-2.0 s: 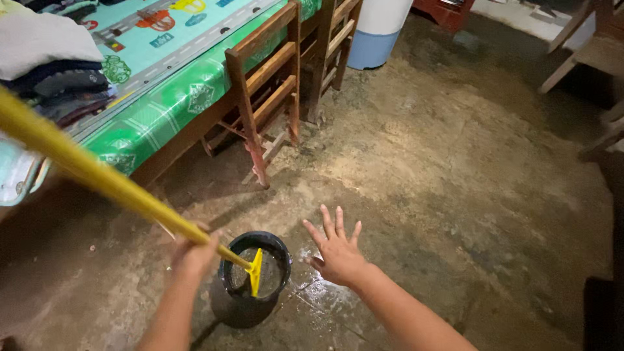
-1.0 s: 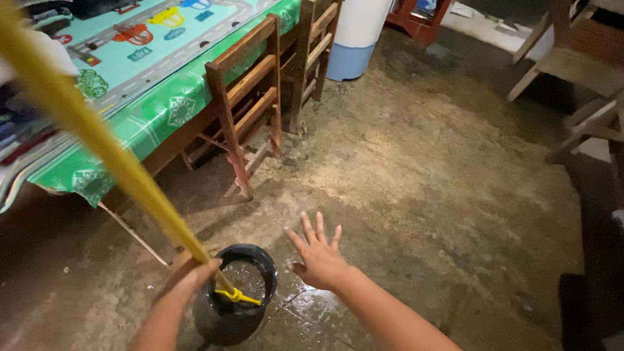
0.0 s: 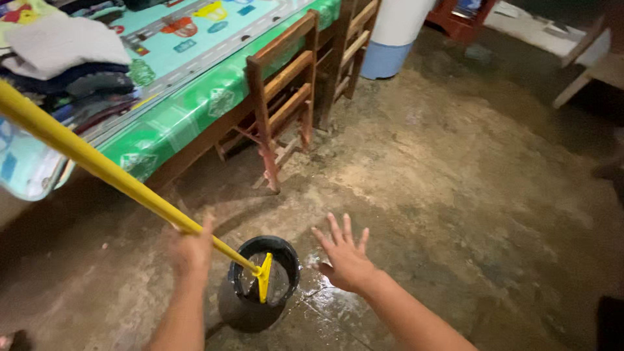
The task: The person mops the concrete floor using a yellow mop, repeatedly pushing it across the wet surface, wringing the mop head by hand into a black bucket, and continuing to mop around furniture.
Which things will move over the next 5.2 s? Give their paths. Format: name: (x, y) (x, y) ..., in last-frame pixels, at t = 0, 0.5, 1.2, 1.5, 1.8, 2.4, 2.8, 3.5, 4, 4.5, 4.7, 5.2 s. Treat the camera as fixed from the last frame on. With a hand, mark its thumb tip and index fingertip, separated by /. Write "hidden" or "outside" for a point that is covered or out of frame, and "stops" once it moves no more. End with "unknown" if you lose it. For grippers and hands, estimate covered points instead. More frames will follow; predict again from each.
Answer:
yellow string mop: (171, 213) (186, 183) (190, 192) (161, 176) (166, 232) (184, 169) (172, 236) (204, 191) (274, 151) (227, 194) (200, 199) (194, 223)
left hand: (209, 221)/(199, 238) (232, 216)/(226, 222) (234, 233)/(229, 230) (200, 182)/(189, 201) (221, 254)/(214, 252) (220, 192)/(212, 197) (230, 248)/(223, 249) (248, 226)/(239, 232) (282, 192)/(273, 190) (265, 233)/(257, 234) (252, 235)/(243, 237) (247, 244)/(237, 255)
right hand: (315, 269)/(314, 228) (317, 273)/(315, 235) (318, 281)/(318, 243) (319, 281)/(318, 245) (318, 283)/(316, 247) (317, 286)/(313, 248) (313, 284)/(314, 248) (309, 261)/(309, 222) (333, 248)/(327, 211) (346, 252)/(339, 217) (347, 249)/(339, 214) (352, 246)/(340, 213)

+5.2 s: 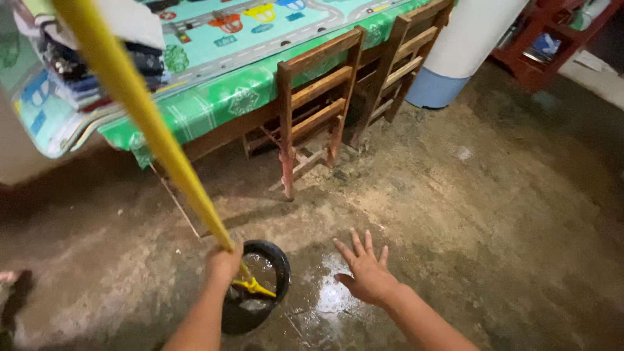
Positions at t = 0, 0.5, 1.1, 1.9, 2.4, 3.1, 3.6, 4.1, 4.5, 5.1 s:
yellow string mop: (201, 205) (282, 148) (316, 155) (342, 136) (375, 167) (393, 183) (411, 214) (436, 221) (444, 217) (430, 211)
left hand: (242, 240)/(231, 247) (284, 183)/(268, 173) (265, 234)/(264, 219) (304, 190)/(297, 179) (318, 194)/(320, 172) (286, 190)/(284, 185) (240, 239)/(244, 258) (222, 242)/(259, 246) (234, 214)/(254, 219) (245, 210)/(244, 227)
right hand: (337, 280)/(336, 241) (297, 264)/(302, 230) (275, 217)/(276, 212) (271, 244)/(281, 231) (287, 226)/(296, 222) (296, 218)/(299, 221) (314, 208)/(317, 212) (335, 193)/(331, 200) (354, 197)/(349, 204) (341, 189)/(338, 195)

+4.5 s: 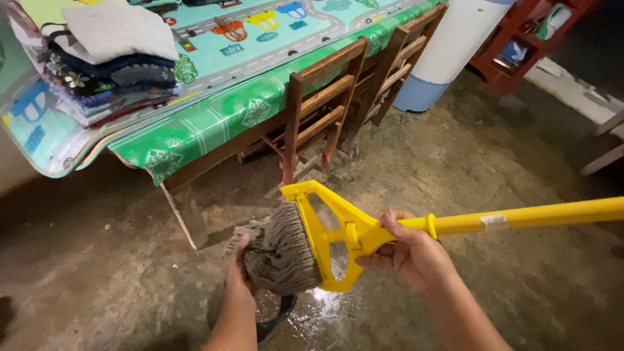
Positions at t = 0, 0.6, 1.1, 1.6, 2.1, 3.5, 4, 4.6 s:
yellow string mop: (468, 223) (447, 216) (432, 223) (434, 225) (437, 218) (447, 195) (445, 198) (435, 202)
left hand: (243, 236)/(262, 238) (248, 229)/(246, 246) (215, 252)/(256, 251) (246, 233)/(263, 217) (247, 225)/(261, 216) (253, 207)/(257, 212) (263, 219)/(262, 226) (241, 195)/(276, 197)
right hand: (391, 213)/(384, 220) (375, 206)/(370, 212) (349, 208)/(343, 207) (351, 212)/(344, 213) (360, 205)/(351, 208) (383, 185)/(377, 190) (371, 199)/(366, 203) (360, 202)/(355, 203)

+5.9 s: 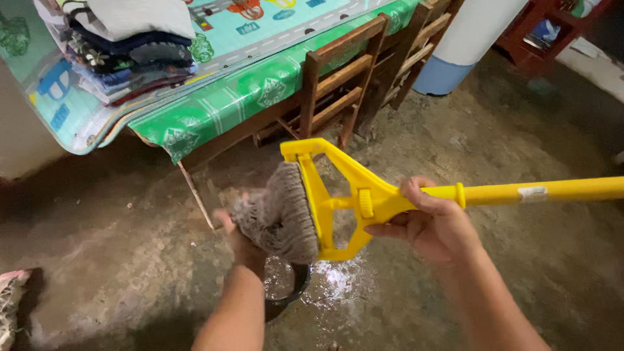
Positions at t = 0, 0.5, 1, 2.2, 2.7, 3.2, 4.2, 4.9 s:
yellow string mop: (483, 195) (473, 193) (464, 192) (363, 159) (388, 203) (386, 228) (421, 330) outside
left hand: (217, 212)/(260, 190) (262, 209)/(265, 216) (265, 211)/(264, 219) (409, 193)/(403, 203) (415, 161)/(414, 163) (372, 200)/(369, 200) (413, 347)/(420, 335) outside
right hand: (413, 181)/(405, 185) (394, 186)/(390, 189) (395, 182)/(383, 194) (381, 262)/(380, 250) (432, 274)/(436, 269) (450, 280)/(453, 266) (383, 326)/(406, 292) outside

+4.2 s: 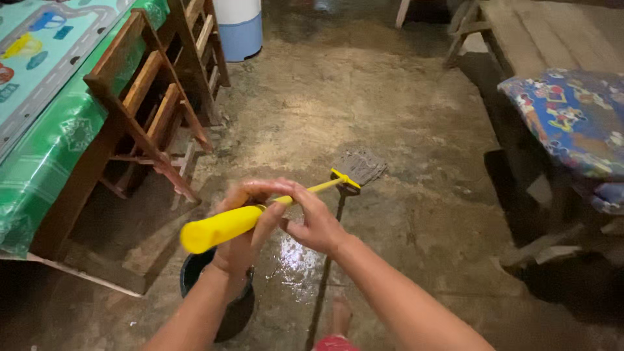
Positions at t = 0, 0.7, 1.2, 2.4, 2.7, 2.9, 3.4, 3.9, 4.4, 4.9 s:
yellow string mop: (293, 197) (362, 238) (400, 280) (491, 310) (460, 254) (452, 215) (445, 149) (434, 128) (425, 121) (452, 98)
left hand: (280, 206)/(277, 194) (383, 285)/(373, 285) (402, 330)/(393, 333) outside (478, 304)/(473, 309) (480, 263)/(469, 270) (459, 167)/(454, 174) (438, 130)/(435, 139) (416, 121)/(416, 126) (444, 98)/(442, 106)
right hand: (282, 221)/(278, 187) (338, 268)/(340, 260) (354, 315)/(353, 310) (428, 319)/(410, 308) (411, 273)/(416, 268) (423, 231)/(418, 234) (406, 175)/(413, 175) (391, 154)/(397, 160) (384, 147)/(388, 142) (411, 127)/(415, 128)

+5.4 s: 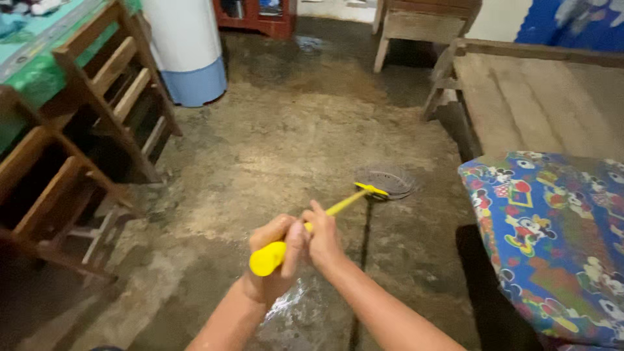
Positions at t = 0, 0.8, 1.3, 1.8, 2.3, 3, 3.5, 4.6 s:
yellow string mop: (327, 214) (214, 294) (206, 324) (285, 232) (317, 192) (341, 180) (353, 180) (320, 116)
left hand: (298, 228)/(303, 243) outside outside (274, 293)/(272, 296) (326, 232)/(319, 239) (339, 211)/(331, 218) (343, 211)/(325, 225) (290, 121)/(294, 133)
right hand: (298, 223)/(302, 223) (210, 348)/(205, 318) outside (256, 277)/(264, 271) (295, 232)/(300, 220) (306, 203)/(314, 208) (310, 208)/(321, 212) (283, 143)/(294, 150)

